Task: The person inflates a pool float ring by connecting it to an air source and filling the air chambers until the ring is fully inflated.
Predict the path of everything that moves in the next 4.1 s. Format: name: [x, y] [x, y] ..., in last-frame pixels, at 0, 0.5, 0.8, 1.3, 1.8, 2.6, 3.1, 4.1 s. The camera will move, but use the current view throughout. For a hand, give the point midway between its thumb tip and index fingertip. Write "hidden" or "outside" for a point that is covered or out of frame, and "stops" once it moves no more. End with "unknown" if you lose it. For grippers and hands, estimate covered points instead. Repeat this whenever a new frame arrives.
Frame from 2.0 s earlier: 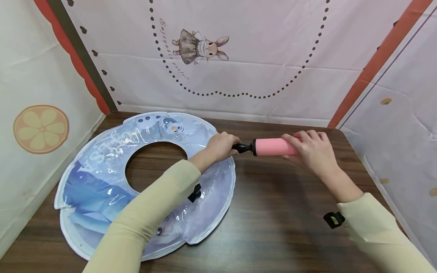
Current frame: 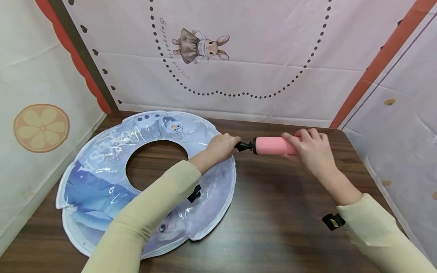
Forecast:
pink hand air pump: [274, 146] [285, 147] [309, 144] [273, 145] [299, 143] [275, 146] [303, 146] [307, 141]
right hand: [284, 146] [298, 148] [327, 145] [282, 145] [315, 142] [286, 146] unknown

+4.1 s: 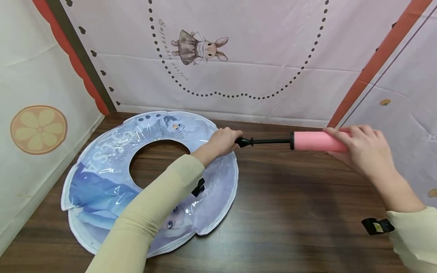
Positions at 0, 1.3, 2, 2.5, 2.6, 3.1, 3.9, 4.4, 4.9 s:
pink hand air pump: [305, 141] [304, 142] [283, 142] [300, 139] [289, 139] [280, 143] [279, 143] [290, 145] [288, 145]
right hand: [322, 142] [323, 140] [294, 140] [317, 137] [301, 138] [291, 142] [290, 144] [305, 146] [299, 145]

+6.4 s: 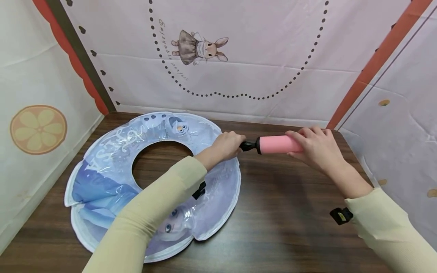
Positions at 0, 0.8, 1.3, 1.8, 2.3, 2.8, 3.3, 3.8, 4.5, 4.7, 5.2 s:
pink hand air pump: [277, 144] [281, 144] [283, 144] [291, 144] [278, 143] [312, 142] [273, 142] [307, 141] [274, 142] [278, 145] [312, 141]
right hand: [288, 145] [293, 147] [298, 146] [305, 144] [290, 144] [330, 143] [284, 142] [322, 141] [284, 143] [289, 145] [327, 142]

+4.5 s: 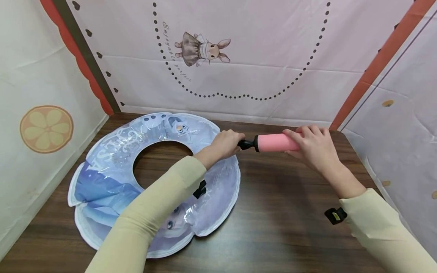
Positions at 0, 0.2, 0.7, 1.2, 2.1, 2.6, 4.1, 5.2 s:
pink hand air pump: [276, 143] [279, 146] [314, 142] [275, 142] [295, 145] [280, 147] [298, 144] [287, 145]
right hand: [285, 143] [290, 146] [328, 142] [285, 142] [312, 146] [292, 148] [314, 145] [299, 147]

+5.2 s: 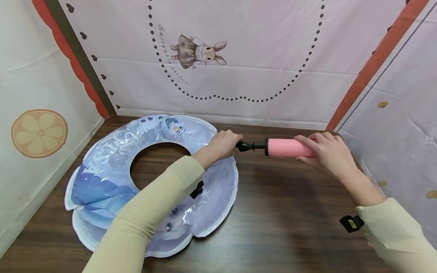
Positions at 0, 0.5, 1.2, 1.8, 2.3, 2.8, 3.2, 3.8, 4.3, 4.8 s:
pink hand air pump: [283, 147] [299, 146] [282, 145] [282, 144] [277, 145] [299, 144] [269, 140] [301, 139] [273, 140] [281, 143]
right hand: [295, 149] [314, 147] [293, 147] [293, 144] [287, 146] [313, 144] [278, 140] [315, 139] [284, 140] [292, 144]

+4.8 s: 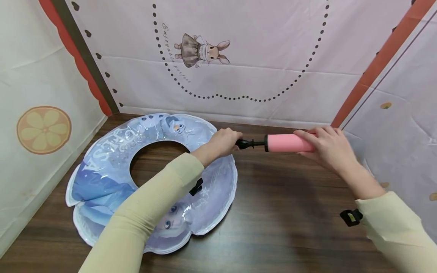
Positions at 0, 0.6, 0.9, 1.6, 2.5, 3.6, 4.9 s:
pink hand air pump: [283, 143] [288, 141] [276, 142] [315, 139] [295, 143] [295, 140] [311, 139]
right hand: [295, 144] [298, 141] [285, 142] [334, 140] [312, 144] [310, 141] [325, 139]

